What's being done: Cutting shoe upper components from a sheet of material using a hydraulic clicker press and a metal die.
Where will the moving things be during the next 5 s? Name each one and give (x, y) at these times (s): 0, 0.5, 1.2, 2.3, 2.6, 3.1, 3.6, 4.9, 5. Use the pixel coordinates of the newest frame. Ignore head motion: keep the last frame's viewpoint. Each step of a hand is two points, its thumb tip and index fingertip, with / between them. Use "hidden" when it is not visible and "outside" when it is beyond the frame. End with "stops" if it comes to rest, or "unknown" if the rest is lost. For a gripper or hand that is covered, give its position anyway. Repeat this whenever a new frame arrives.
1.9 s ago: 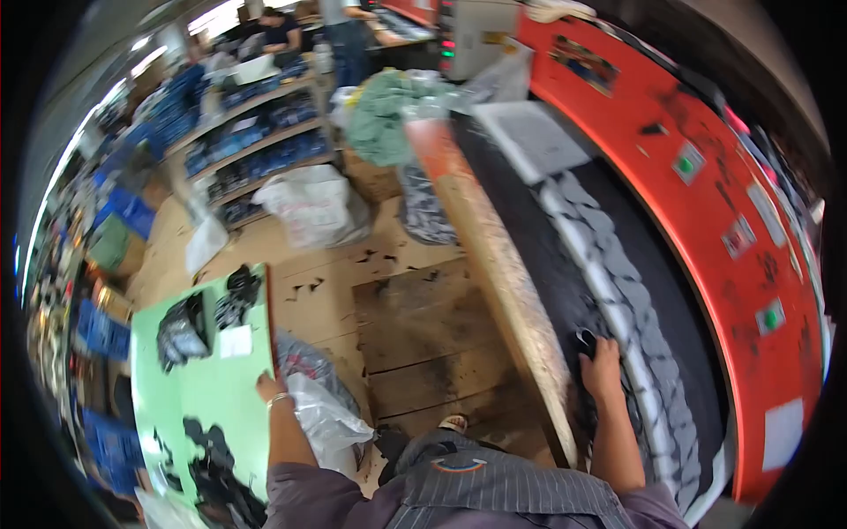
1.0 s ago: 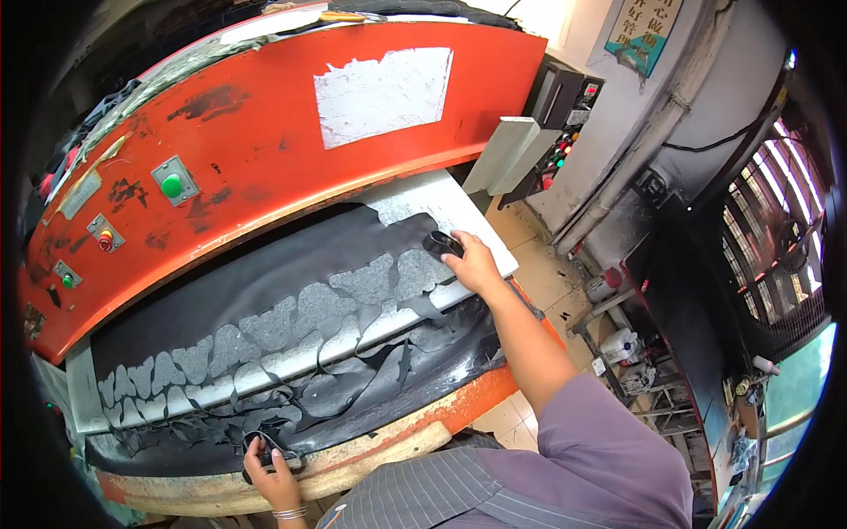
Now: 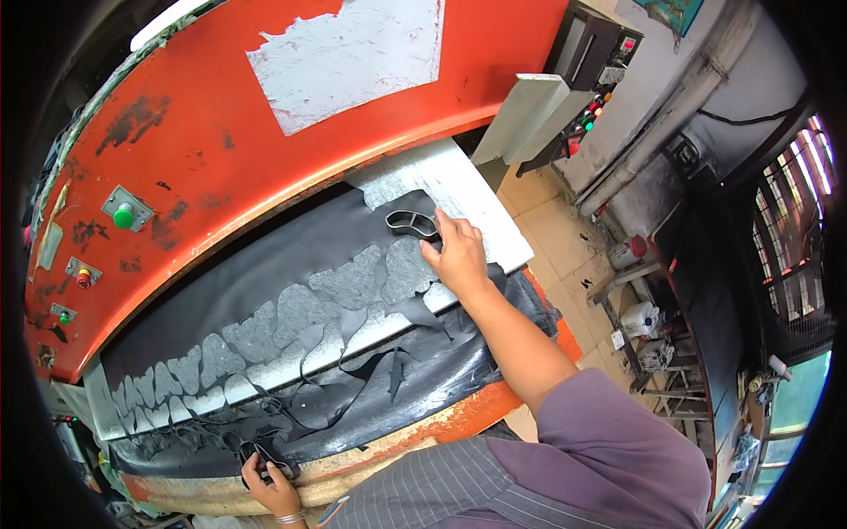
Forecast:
small curved metal cutting die: (413, 225) (435, 235) hidden (421, 216) (416, 209) (413, 209) (364, 231) (442, 212) (439, 219)
left hand: (269, 468)/(255, 457) (238, 456)/(217, 445) (171, 409)/(168, 400) (346, 490)/(340, 484) (346, 488)/(339, 482) (351, 488)/(344, 482) (109, 359)/(99, 362) (403, 487)/(398, 487) (402, 498)/(402, 493)
right hand: (425, 246)/(440, 211) (441, 256)/(468, 216) (272, 418)/(274, 392) (431, 236)/(437, 211) (428, 227)/(431, 196) (433, 231)/(434, 198) (173, 320)/(166, 274) (458, 200)/(463, 170) (461, 207)/(465, 180)

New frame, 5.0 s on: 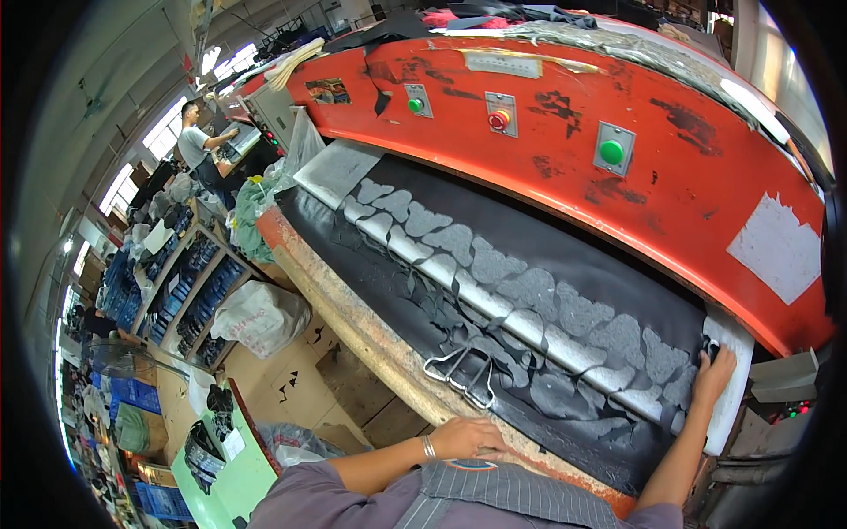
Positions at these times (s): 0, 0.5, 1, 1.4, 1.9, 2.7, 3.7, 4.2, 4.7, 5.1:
small curved metal cutting die: (711, 349) (575, 397) (563, 390) stops
large bell-shaped metal cutting die: (463, 376) (463, 376) (463, 376) (463, 376) (463, 376) (469, 377) (425, 223) (428, 215) (421, 211) (410, 207)
large black leather sheet with cutouts: (525, 267) (528, 272) (537, 266) (523, 253) (508, 251) (494, 242) stops
left hand: (497, 454)/(496, 452) (388, 182)/(386, 181) (384, 147)/(367, 150) (383, 144)/(371, 150) (369, 160)/(356, 168) (351, 266)/(356, 242) (374, 194)/(385, 179) stops
right hand: (705, 356)/(721, 345) (577, 417)/(599, 399) (672, 321)/(696, 347) (683, 338)/(696, 356) (681, 370)/(684, 385) (454, 375)/(433, 368) (428, 196)/(429, 207) (430, 194)/(430, 205) (391, 222)/(416, 202) (390, 220)/(409, 201)

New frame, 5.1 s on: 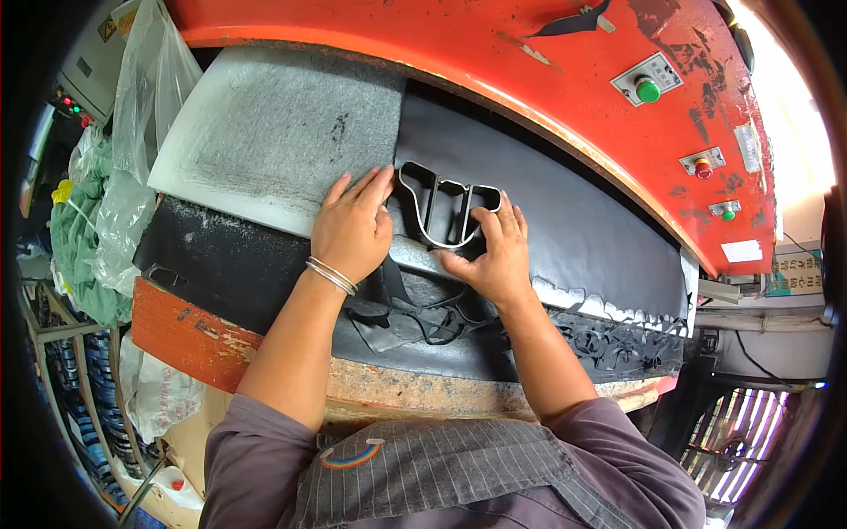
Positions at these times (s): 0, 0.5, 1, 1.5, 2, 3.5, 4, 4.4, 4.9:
large bell-shaped metal cutting die: (446, 208) (409, 190) (409, 190) (418, 197) (428, 205) (487, 198) (552, 246) (529, 246) (503, 245)
left hand: (378, 208)/(387, 166) (351, 190)/(351, 145) (668, 241)/(639, 241) (451, 401)/(433, 397) (435, 405)/(418, 402) (430, 218)/(430, 172) (594, 213)/(588, 197) (594, 277)/(556, 284) (467, 377)/(447, 379)
right hand: (442, 254)/(475, 214) (431, 253)/(478, 190) (732, 264)/(735, 274) (739, 295)/(750, 283) (429, 202)/(396, 187) (488, 232)/(510, 200) (713, 256)/(719, 256) (681, 278)/(689, 267) (504, 395)/(507, 375)

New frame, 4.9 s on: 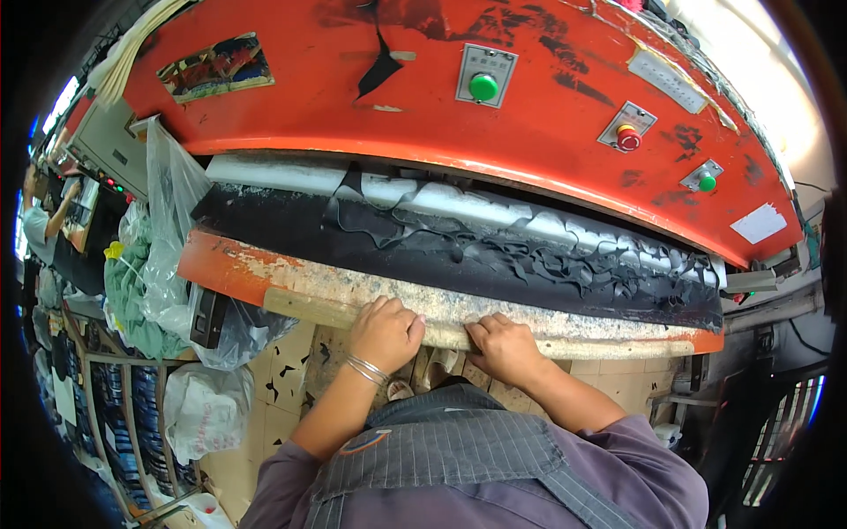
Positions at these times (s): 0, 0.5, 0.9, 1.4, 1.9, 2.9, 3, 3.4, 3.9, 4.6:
large bell-shaped metal cutting die: (438, 207) (428, 214) (482, 181) (486, 205) (486, 209) (481, 196) (481, 195) (479, 189) (484, 190) (539, 195)
black leather offcut with a thin tail: (380, 61) (380, 61) (380, 61) (380, 61) (380, 61) (331, 39) (337, 18) outside hidden hidden
left hand: (423, 321)/(411, 327) (372, 310)/(368, 278) (418, 220)/(413, 185) (446, 217)/(439, 177) (443, 216)/(434, 180) (369, 96)/(331, 90) (355, 69)/(339, 81) outside (406, 76)/(403, 62) (498, 218)/(495, 178)
right hand: (475, 355)/(476, 333) (423, 199)/(413, 195) (503, 196)/(518, 184) (482, 241)/(511, 215) (485, 240)/(519, 205) (462, 381)/(476, 353) (465, 375)/(478, 354) (469, 377)/(476, 353) (465, 184)/(464, 182) (559, 218)/(567, 198)

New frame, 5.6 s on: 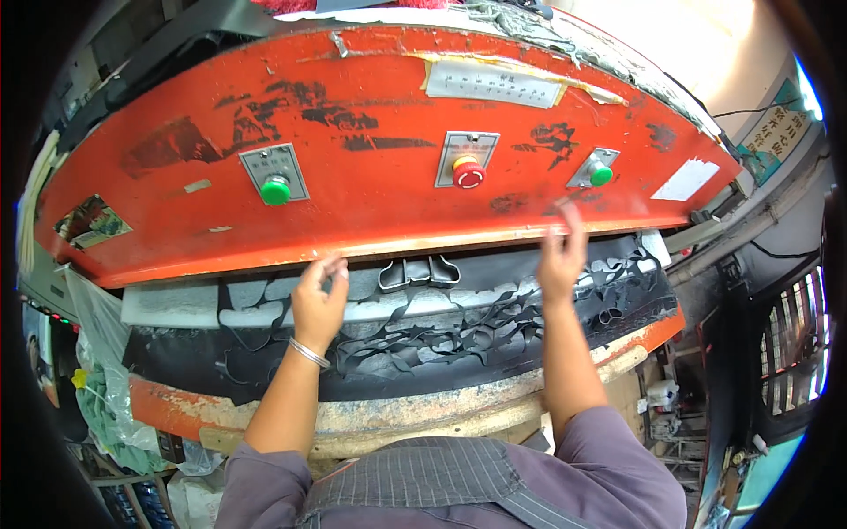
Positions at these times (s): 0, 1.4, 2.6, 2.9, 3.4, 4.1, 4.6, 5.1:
large bell-shaped metal cutting die: (418, 271) (412, 329) (494, 287) (499, 290) (507, 308) (490, 287) (482, 276) (528, 257)
left hand: (343, 272)/(338, 253) (425, 437)/(414, 401) (450, 316)/(428, 276) (458, 320)/(434, 279) (301, 232)/(300, 241) (475, 412)/(465, 410) (478, 350)/(472, 348) (500, 295)/(487, 265)
right hand: (550, 227)/(565, 203) (418, 313)/(403, 300) (489, 317)/(508, 279) (494, 318)/(514, 282) (609, 170)/(649, 150) (500, 419)/(495, 398) (453, 272)/(447, 270) (541, 243)/(546, 241)

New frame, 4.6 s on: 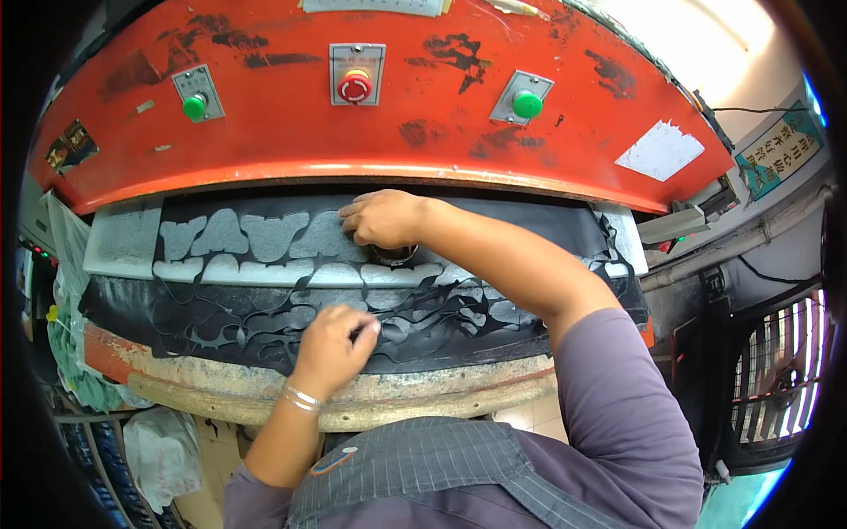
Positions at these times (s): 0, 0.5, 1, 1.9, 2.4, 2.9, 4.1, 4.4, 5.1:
large bell-shaped metal cutting die: (393, 246) (457, 232) (459, 241) (454, 233) (454, 233) (454, 233) (504, 238) (503, 240) (512, 266)
left hand: (372, 328)/(367, 325) (416, 271)/(405, 235) (429, 272)/(414, 236) (320, 195)/(311, 183) (304, 292)/(294, 310) (419, 405)/(411, 409) (459, 264)/(441, 222) (462, 270)/(447, 226) (163, 158)/(173, 172)
right hand: (367, 239)/(363, 236) (477, 219)/(484, 218) (493, 276)/(496, 242) (502, 242)/(523, 201) (472, 330)/(481, 308) (462, 418)/(457, 395) (501, 266)/(521, 234) (496, 278)/(520, 245) (534, 174)/(563, 159)

